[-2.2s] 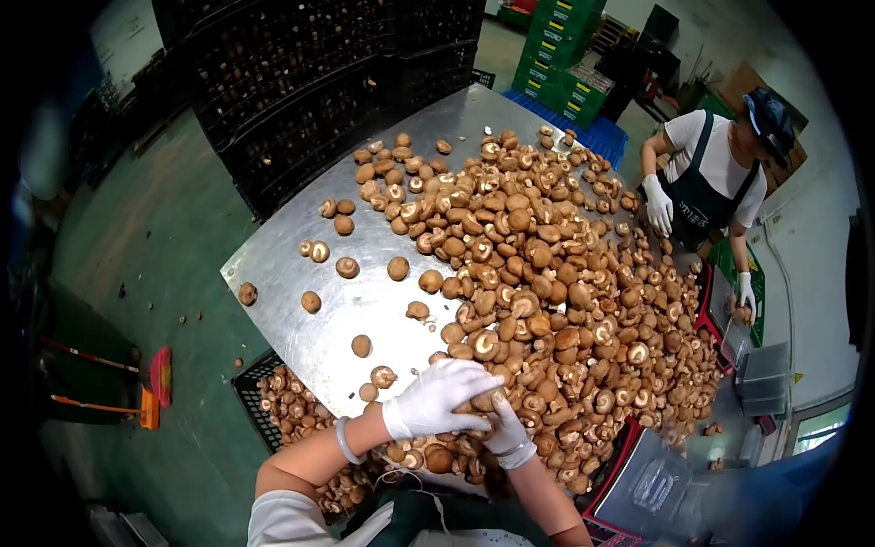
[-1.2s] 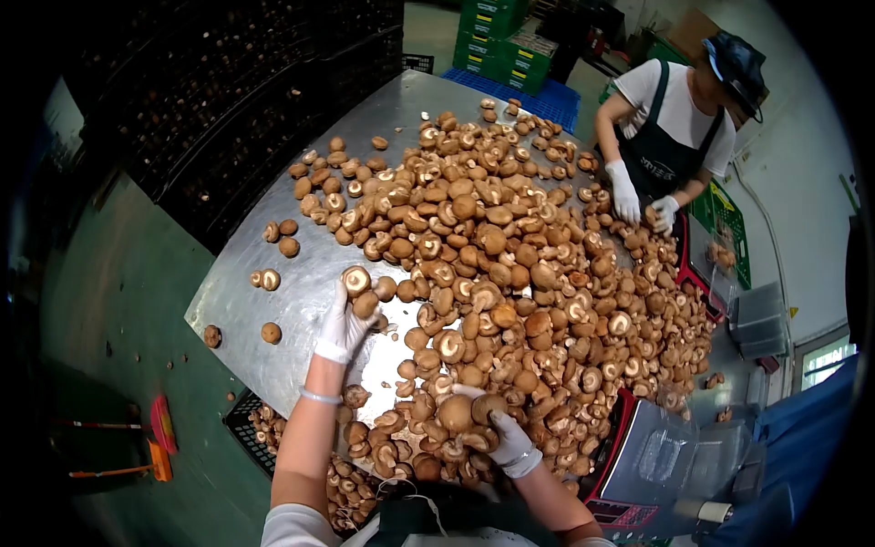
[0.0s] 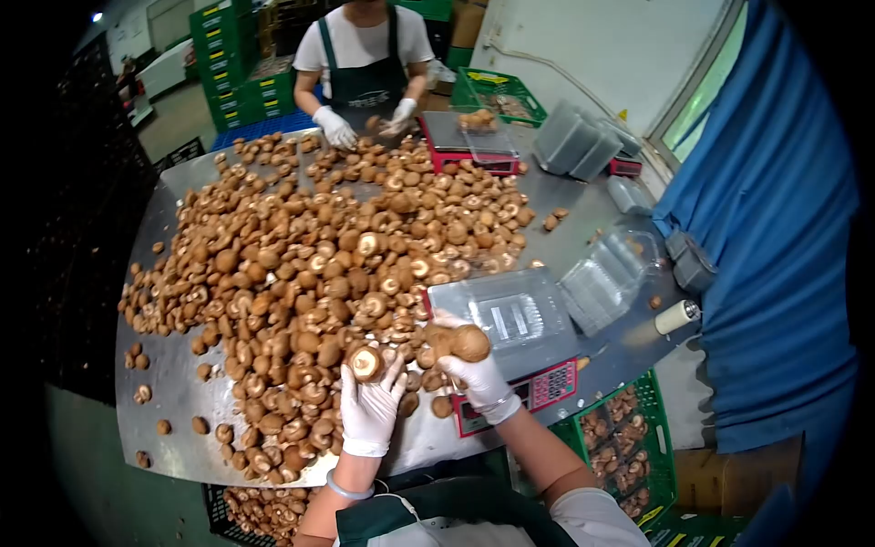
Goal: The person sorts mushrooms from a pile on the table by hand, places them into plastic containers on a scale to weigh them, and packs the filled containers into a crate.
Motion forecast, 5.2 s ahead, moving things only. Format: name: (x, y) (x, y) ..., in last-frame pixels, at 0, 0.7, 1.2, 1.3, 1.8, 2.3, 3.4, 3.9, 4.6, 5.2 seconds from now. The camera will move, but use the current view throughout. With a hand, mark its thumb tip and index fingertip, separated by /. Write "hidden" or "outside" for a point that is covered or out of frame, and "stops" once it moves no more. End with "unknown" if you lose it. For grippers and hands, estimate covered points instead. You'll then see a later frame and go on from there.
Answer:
handful of brown mushrooms: (453, 343) (522, 329) (530, 326) stops
mushroom with white underside: (364, 362) (461, 370) (389, 437) (357, 475) hidden hidden hidden hidden hidden hidden
round brown mushroom: hidden hidden hidden hidden (253, 469) (241, 472) (235, 470) (241, 498) outside outside
left hand: (339, 364)/(372, 347) (426, 373)/(452, 364) (372, 429)/(391, 408) (340, 441)/(358, 419) (240, 507)/(224, 500) (236, 475)/(238, 460) (222, 474)/(234, 456) (229, 507)/(239, 489) outside outside
right hand: (435, 362)/(440, 319) (531, 335)/(531, 313) (429, 415)/(412, 383) (390, 468)/(361, 440) (303, 437)/(298, 420) (270, 430)/(264, 402) (257, 422)/(241, 395) (249, 406)/(239, 384) (220, 394)/(213, 387) outside

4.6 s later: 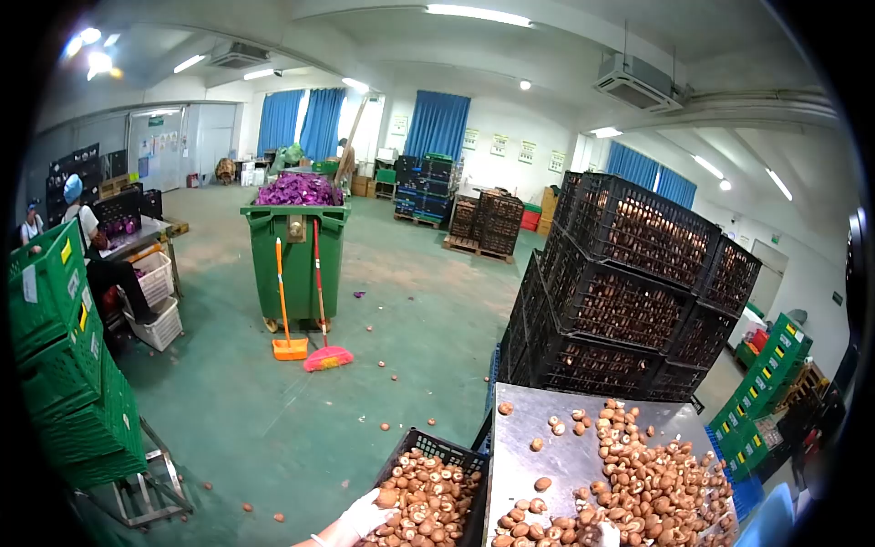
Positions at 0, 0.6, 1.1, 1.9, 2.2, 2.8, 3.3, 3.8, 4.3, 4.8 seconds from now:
round brown mushroom: (387, 498) (433, 513) hidden hidden hidden hidden hidden hidden hidden hidden
brown mushroom with pale stem: hidden hidden hidden hidden hidden (517, 520) (503, 514) (490, 491) (521, 519) (505, 486)
left hand: (374, 489)/(389, 498) (423, 506)/(435, 514) (377, 461)/(385, 464) (296, 498)/(273, 488) (298, 500)/(288, 494) (400, 504)/(401, 497) (505, 522)/(509, 506) (494, 485)/(498, 488) (522, 515)/(530, 515) (509, 478)/(516, 481)
right hand: (583, 514)/(585, 507) (434, 533)/(444, 497) (492, 536)/(506, 514) (505, 543)/(523, 525) (506, 545)/(525, 526) (491, 527)/(532, 495) (487, 530)/(526, 497) outside outside/(588, 543) (581, 521)/(594, 516)

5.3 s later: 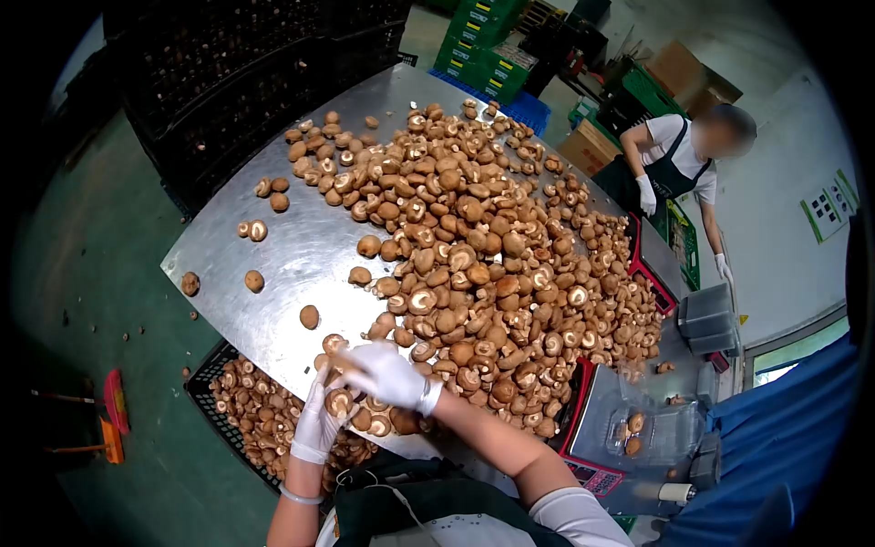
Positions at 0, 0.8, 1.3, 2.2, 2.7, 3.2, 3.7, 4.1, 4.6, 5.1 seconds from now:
brown mushroom with pale stem: (338, 403) (341, 430) (299, 427) (372, 439) (382, 446) (321, 440) (297, 440) (387, 438) (281, 434) (456, 416)
brown mushroom cap: hidden hidden hidden (492, 329) (389, 421) (316, 413) (292, 419) (397, 415) (267, 411) (445, 393)
pair of brown mushrooms: hidden hidden hidden hidden hidden (506, 359) (472, 373) (449, 396) (473, 398) (504, 401)
left hand: (317, 382)/(328, 366) (319, 398)/(348, 412) (275, 403)/(295, 393) (371, 414)/(385, 406) (381, 418)/(391, 397) (287, 404)/(328, 400) (266, 412)/(291, 402) (388, 410)/(402, 402) (247, 402)/(273, 389) (441, 417)/(433, 378)
right hand: (349, 377)/(342, 352) (347, 375)/(345, 342) (447, 324)/(460, 298) (485, 340)/(499, 313) (441, 411)/(435, 384) (499, 381)/(510, 348) (473, 388)/(475, 365) (458, 386)/(439, 389) (363, 458)/(351, 427) (528, 391)/(506, 377)

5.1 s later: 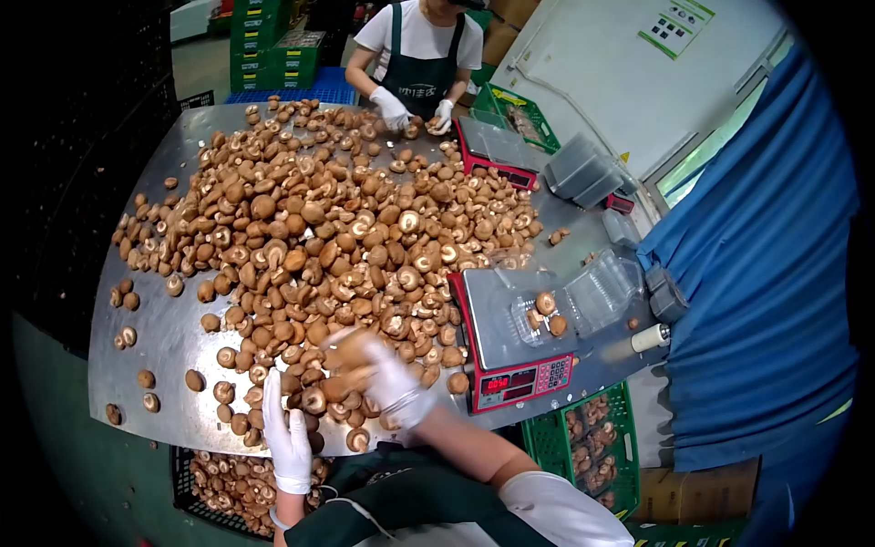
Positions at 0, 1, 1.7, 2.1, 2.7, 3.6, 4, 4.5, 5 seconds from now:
handful of large brown mushrooms: hidden hidden (338, 377) (328, 391) (315, 421) (334, 343) (300, 383) (308, 397) (384, 339)
left hand: (295, 408)/(275, 376) (320, 454)/(305, 430) (212, 463)/(233, 448) (201, 483)/(177, 471) (308, 438)/(277, 409) (212, 443)/(215, 424) (273, 417)/(246, 390) (239, 466)/(208, 447) (262, 437)/(274, 427)
right hand: (363, 341)/(341, 338) (278, 384)/(268, 362) (339, 380)/(345, 365) (326, 376)/(324, 374) (309, 401)/(293, 413) (333, 321)/(318, 330) (293, 359)/(281, 375) (290, 372)/(276, 380) (381, 331)/(392, 299)

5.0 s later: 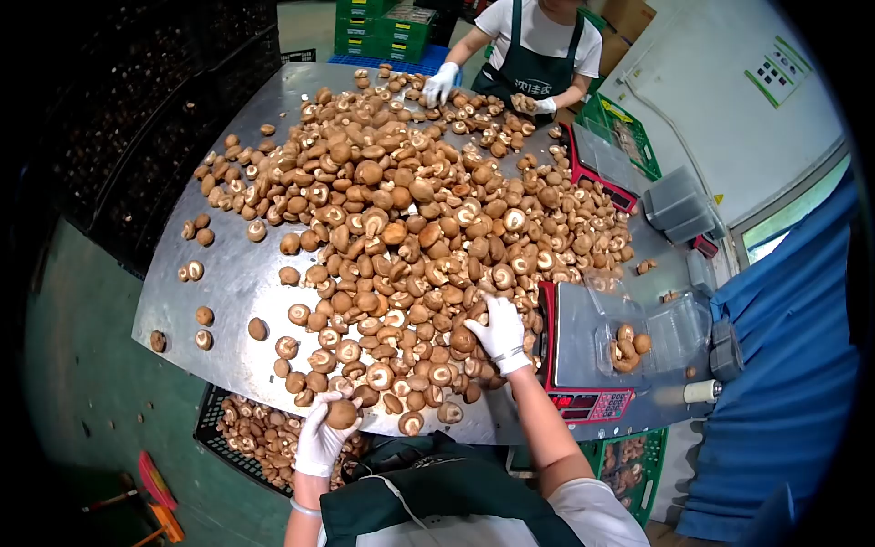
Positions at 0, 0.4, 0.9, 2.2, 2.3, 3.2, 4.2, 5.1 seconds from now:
handful of large brown mushrooms: (468, 332) (456, 360) (397, 413) (448, 379) (539, 357) hidden hidden hidden
round brown mushroom: (340, 413) (384, 419) (377, 437) hidden hidden hidden hidden hidden
bunch of small brown mushrooms: hidden hidden hidden hidden hidden (312, 381) (327, 409) (281, 414)
left hand: (322, 404)/(336, 396) (385, 401)/(398, 392) (383, 418)/(390, 393) (417, 421)/(417, 382) (375, 406)/(380, 379) (374, 385)/(362, 359) (248, 419)/(248, 406) (270, 422)/(257, 402)
right hand: (466, 323)/(485, 294) (459, 364)/(452, 331) (394, 429)/(400, 401) (459, 357)/(441, 348) (551, 332)/(548, 315) (411, 387)/(405, 370) (355, 423)/(341, 388) (301, 436)/(289, 407)

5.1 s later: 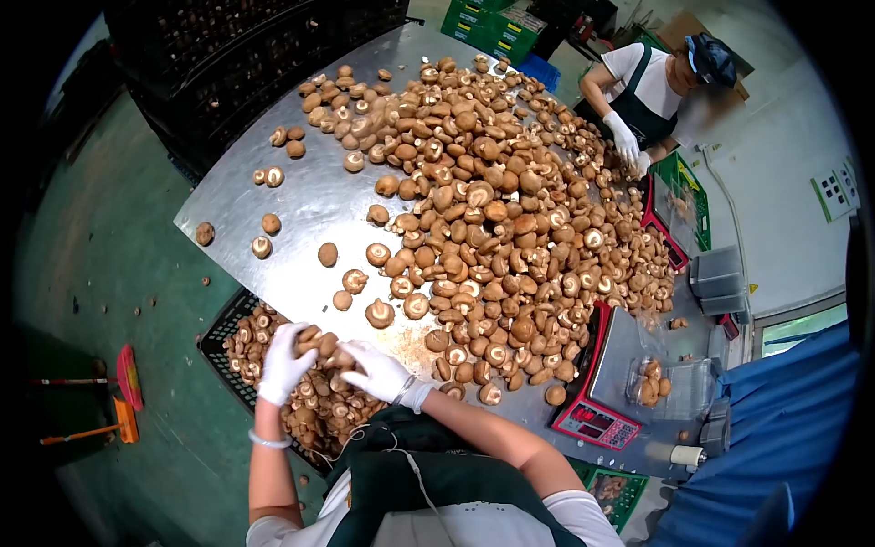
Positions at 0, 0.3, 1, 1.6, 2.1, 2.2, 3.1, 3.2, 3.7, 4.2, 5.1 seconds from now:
cluster of brown mushrooms: hidden hidden (365, 281) (372, 284) (382, 296) (380, 309) (336, 307) (344, 308) (361, 321) (349, 335) (352, 353)
wide mushroom with pale underside: hidden hidden hidden hidden hidden hidden (406, 215) (396, 216) (394, 218) (348, 300) (355, 319)
left hand: (314, 351)/(307, 326) (285, 357)/(274, 335) (360, 327)/(359, 305) (378, 260)/(386, 244) (363, 269)/(384, 262) (355, 281)/(381, 273) (315, 288)/(337, 274) (324, 288)/(344, 275) (344, 294)/(369, 295) (333, 308)/(345, 292) (334, 327)/(353, 313)
right hand: (345, 375)/(342, 341) (428, 281)/(440, 244) (418, 267)/(414, 244) (448, 263)/(429, 261) (421, 270)/(409, 251) (401, 292)/(384, 270) (406, 228)/(412, 207) (409, 223)/(419, 196) (391, 228)/(394, 200) (396, 274)/(398, 245) (456, 253)/(475, 223)

